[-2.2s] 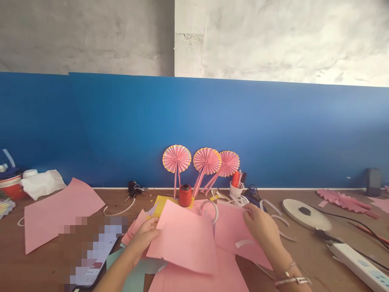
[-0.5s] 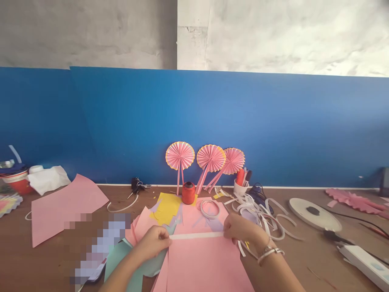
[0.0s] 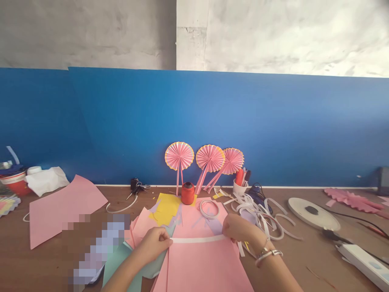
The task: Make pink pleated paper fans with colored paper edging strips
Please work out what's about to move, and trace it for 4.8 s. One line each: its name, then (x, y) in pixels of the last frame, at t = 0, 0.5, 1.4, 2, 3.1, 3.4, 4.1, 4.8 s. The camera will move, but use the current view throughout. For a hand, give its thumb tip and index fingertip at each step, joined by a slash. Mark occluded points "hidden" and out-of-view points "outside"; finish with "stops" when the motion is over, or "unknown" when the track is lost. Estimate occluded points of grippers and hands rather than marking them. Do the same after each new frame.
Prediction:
black-handled scissors: (237, 225) (237, 226) (228, 206) (186, 232) (199, 217) (196, 226) (191, 224) (188, 236)
small yellow paper piece: (166, 209) (166, 209) (162, 218) (169, 216) (182, 237) (182, 240) (175, 224) (161, 214)
lavender paper piece: hidden hidden (172, 211) (178, 207) (188, 213) stops
left hand: (171, 241)/(168, 245) (160, 229)/(164, 217) (155, 213)/(158, 213) (166, 216)/(165, 208) (175, 231)/(177, 224) (178, 233)/(177, 216) (171, 217)/(171, 218) (159, 210)/(159, 209)
right hand: (231, 237)/(232, 241) (240, 223)/(238, 226) (228, 209)/(221, 203) (189, 235)/(185, 221) (191, 217)/(192, 211) (192, 232)/(190, 222) (188, 229)/(186, 219) (179, 245)/(180, 238)

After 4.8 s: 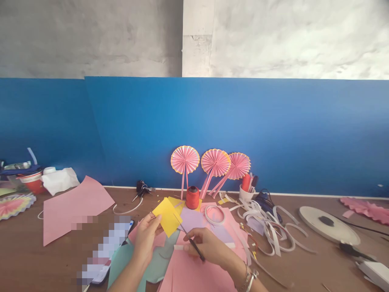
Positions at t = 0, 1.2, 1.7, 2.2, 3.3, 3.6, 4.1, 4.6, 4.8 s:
right hand: (184, 250)/(184, 243) (188, 245)/(186, 240) stops

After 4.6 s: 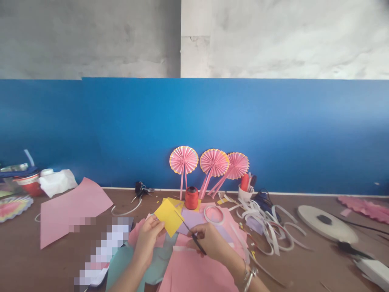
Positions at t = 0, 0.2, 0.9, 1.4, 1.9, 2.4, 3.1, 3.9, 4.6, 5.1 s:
small yellow paper piece: (170, 217) (170, 218) (174, 222) (176, 224) (176, 225) (176, 224) (180, 230) (169, 217) stops
left hand: (168, 220)/(167, 215) (167, 219)/(167, 215) (170, 221)/(170, 215) (173, 224)/(173, 218) (173, 224)/(172, 219) (174, 224)/(174, 219) (177, 230)/(177, 224) (168, 219)/(167, 215) stops

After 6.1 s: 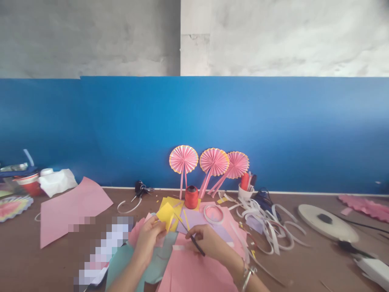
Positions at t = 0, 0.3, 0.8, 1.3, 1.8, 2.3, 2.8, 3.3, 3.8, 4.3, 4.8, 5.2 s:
black-handled scissors: (191, 236) (191, 235) (191, 235) (191, 235) (191, 235) (192, 235) (192, 235) (192, 235) (190, 237) (195, 227) (190, 239) (190, 239)
small yellow paper piece: (167, 216) (170, 219) (175, 225) (174, 225) (175, 226) (179, 230) (179, 231) (166, 217) stops
left hand: (168, 221)/(168, 218) (168, 220)/(169, 216) (172, 225)/(172, 219) (172, 225)/(172, 220) (173, 226)/(174, 220) (177, 229)/(177, 224) (177, 231)/(178, 225) (165, 219)/(165, 215) stops
right hand: (188, 246)/(187, 241) (189, 246)/(187, 243) (189, 246)/(186, 240) (190, 246)/(186, 240) (189, 246)/(186, 242) (189, 245)/(185, 241) (190, 244)/(187, 242) (187, 243)/(187, 224) (187, 247)/(186, 229) (191, 232)/(194, 216) (186, 246)/(185, 241) (186, 245)/(185, 241)

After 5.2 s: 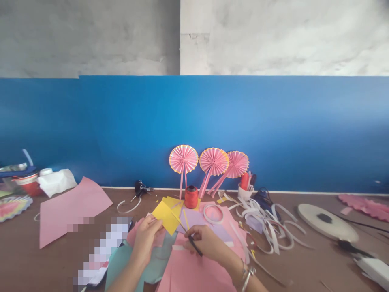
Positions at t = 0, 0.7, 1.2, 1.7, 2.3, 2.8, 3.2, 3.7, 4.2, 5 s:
small yellow paper piece: (167, 217) (167, 218) (167, 219) (167, 219) (166, 216) (171, 222) (174, 225) (173, 225) (174, 225) (177, 230)
left hand: (166, 219)/(164, 216) (166, 218)/(166, 215) (165, 219)/(165, 216) (165, 219)/(166, 214) (168, 222)/(168, 216) (170, 222)/(170, 216) (172, 225)/(172, 220) (172, 224)/(172, 219) (173, 225)/(172, 220) (176, 229)/(176, 223)

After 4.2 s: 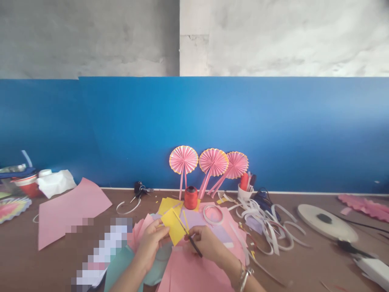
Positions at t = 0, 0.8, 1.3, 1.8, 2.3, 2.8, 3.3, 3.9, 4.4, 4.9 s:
small yellow paper piece: (173, 226) (177, 231) (165, 218) stops
left hand: (172, 226)/(172, 221) (176, 230)/(175, 224) (164, 219)/(162, 215) stops

